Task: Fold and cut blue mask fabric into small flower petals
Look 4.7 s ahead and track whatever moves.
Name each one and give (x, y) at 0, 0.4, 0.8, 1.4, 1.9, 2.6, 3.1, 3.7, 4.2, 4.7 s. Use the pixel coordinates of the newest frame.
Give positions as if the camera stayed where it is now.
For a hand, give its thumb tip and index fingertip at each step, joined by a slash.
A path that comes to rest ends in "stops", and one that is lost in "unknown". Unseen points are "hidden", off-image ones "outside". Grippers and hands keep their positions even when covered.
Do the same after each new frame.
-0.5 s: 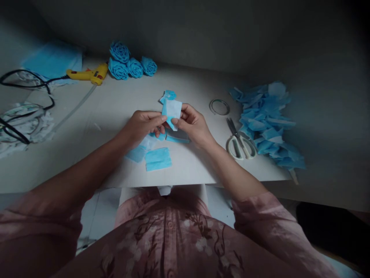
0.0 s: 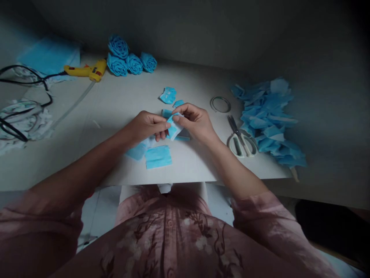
folded blue mask fabric piece: (173, 127) (172, 125) (171, 120) (171, 119) (170, 119) (171, 120) (166, 113) (167, 109) (168, 109) (169, 112)
left hand: (172, 128)/(167, 136) (174, 122)/(168, 130) (171, 116)/(167, 122) (168, 115)/(164, 124) (167, 115)/(163, 125) (172, 121)/(166, 127) (168, 111)/(161, 120) (168, 113)/(162, 120) (169, 117)/(164, 123) (170, 119)/(165, 123)
right hand: (170, 117)/(171, 115) (174, 117)/(171, 119) (175, 118)/(168, 113) (170, 114)/(175, 123) (169, 114)/(174, 125) (165, 123)/(178, 127) (173, 122)/(166, 106) (167, 118)/(171, 120) (168, 115)/(174, 113) (167, 120)/(167, 110)

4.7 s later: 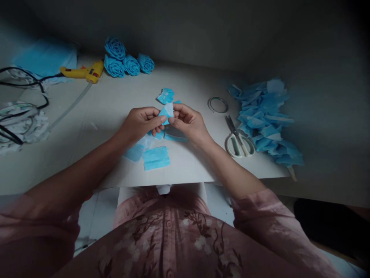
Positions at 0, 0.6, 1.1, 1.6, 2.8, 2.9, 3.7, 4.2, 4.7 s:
folded blue mask fabric piece: (167, 113) (168, 124) (167, 122) (167, 121) stops
left hand: (168, 120)/(163, 124) (169, 129)/(163, 130) (170, 125)/(163, 126) (172, 121)/(163, 126) (169, 122)/(164, 125) (170, 122)/(164, 124) (166, 117)/(162, 120) (168, 114)/(164, 121) (167, 123)/(164, 124)
right hand: (165, 121)/(165, 111) (163, 119)/(167, 119) (170, 119)/(163, 120) (176, 118)/(164, 119) (171, 119)/(162, 119) (170, 119)/(162, 119) (176, 110)/(168, 102) (171, 116)/(168, 102) (167, 118)/(164, 105)

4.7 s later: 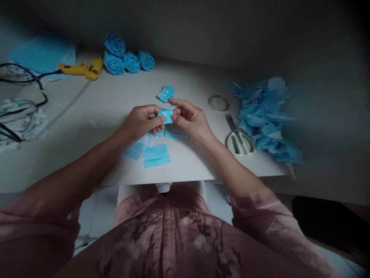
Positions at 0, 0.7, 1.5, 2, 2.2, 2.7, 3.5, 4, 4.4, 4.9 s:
folded blue mask fabric piece: (166, 117) (163, 110) (169, 127) (168, 130) (166, 127) (166, 117) (164, 113) (164, 113) (167, 121) (157, 107)
thin roll of white tape: (219, 103) (217, 103) (179, 114) (178, 115) (177, 115) (172, 107) (170, 104) (169, 102) (173, 108) (162, 95)
white-handled scissors: (238, 136) (238, 136) (238, 136) (238, 136) (238, 136) (238, 138) (224, 134) (196, 127) (195, 120) (215, 111)
left hand: (167, 121)/(164, 122) (164, 113)/(159, 116) (170, 127)/(166, 129) (169, 131)/(168, 134) (170, 129)/(164, 130) (165, 119)/(159, 122) (162, 116)/(158, 120) (163, 117)/(159, 121) (166, 122)/(164, 125) (157, 110)/(153, 116)
right hand: (167, 116)/(164, 103) (221, 110)/(218, 113) (200, 121)/(196, 119) (200, 124)/(196, 125) (205, 122)/(203, 125) (237, 139)/(240, 134) (211, 138)/(213, 117) (184, 136)/(190, 117) (182, 124)/(187, 111) (203, 112)/(200, 101)

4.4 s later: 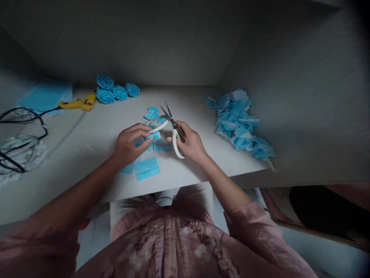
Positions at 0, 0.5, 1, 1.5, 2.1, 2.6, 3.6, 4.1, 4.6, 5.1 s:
folded blue mask fabric piece: (153, 137) (143, 127) (149, 134) (151, 138) (147, 131) (138, 129) (145, 126) (152, 135) (155, 143) (154, 140)
thin roll of white tape: (156, 126) (146, 118) (153, 123) (156, 125) (152, 124) (157, 124) (192, 120) stops
white-handled scissors: (176, 133) (189, 122) (175, 130) (180, 132) (203, 129) (185, 153) stops
left hand: (152, 138)/(150, 141) (143, 129)/(140, 134) (147, 136)/(145, 139) (148, 139)/(147, 141) (145, 134)/(142, 138) (141, 130)/(136, 132) (147, 128)/(142, 131) (154, 138)/(148, 140) (157, 144)/(152, 144) (155, 142)/(152, 143)
right hand: (166, 138)/(170, 126) (179, 126)/(179, 117) (166, 138)/(169, 124) (168, 138)/(171, 128) (189, 128)/(189, 123) (183, 131)/(181, 130) (183, 140)/(179, 139) (183, 132)/(179, 132) (160, 139)/(156, 142) (160, 141)/(155, 142)

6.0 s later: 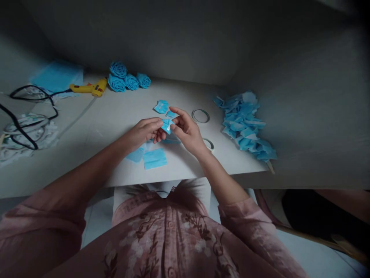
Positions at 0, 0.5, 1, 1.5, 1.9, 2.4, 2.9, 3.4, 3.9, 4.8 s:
folded blue mask fabric piece: (166, 125) (168, 127) (164, 124) (165, 126) (166, 129) (167, 138) (165, 138) (165, 133) (166, 133) (163, 119)
left hand: (168, 128)/(164, 132) (168, 131)/(164, 134) (162, 123)/(158, 127) (166, 127)/(163, 130) (166, 128)/(163, 133) (165, 132)/(165, 138) (167, 133)/(164, 137) (166, 128)/(163, 133) (168, 128)/(165, 133) (162, 124)/(157, 124)
right hand: (169, 124)/(168, 109) (169, 126)/(168, 113) (195, 126)/(189, 123) (188, 132)/(184, 133) (190, 130)/(188, 130) (176, 132)/(171, 134) (173, 134)/(171, 138) (180, 128)/(169, 118) (165, 132)/(166, 116) (180, 131)/(180, 120)

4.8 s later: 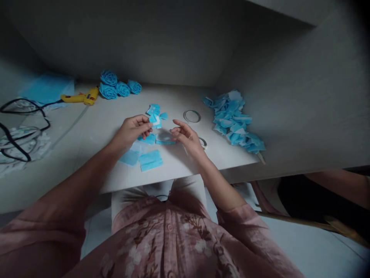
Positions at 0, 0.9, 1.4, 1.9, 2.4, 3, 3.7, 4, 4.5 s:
folded blue mask fabric piece: (155, 122) (156, 121) (171, 115) (170, 119) stops
left hand: (154, 127)/(150, 127) (152, 122)/(151, 122) (148, 110)/(150, 112) (135, 117)/(138, 114) (130, 121)/(134, 118) (131, 121)/(134, 119) (133, 121)/(136, 123) (134, 122)/(138, 126) (124, 110)/(122, 100)
right hand: (172, 132)/(172, 122) (175, 127)/(170, 116) (173, 110)/(174, 113) (179, 116)/(175, 115) (186, 106)/(183, 104) (201, 98)/(202, 91) (199, 99)/(197, 98) (199, 101)/(198, 100) (198, 102)/(197, 101)

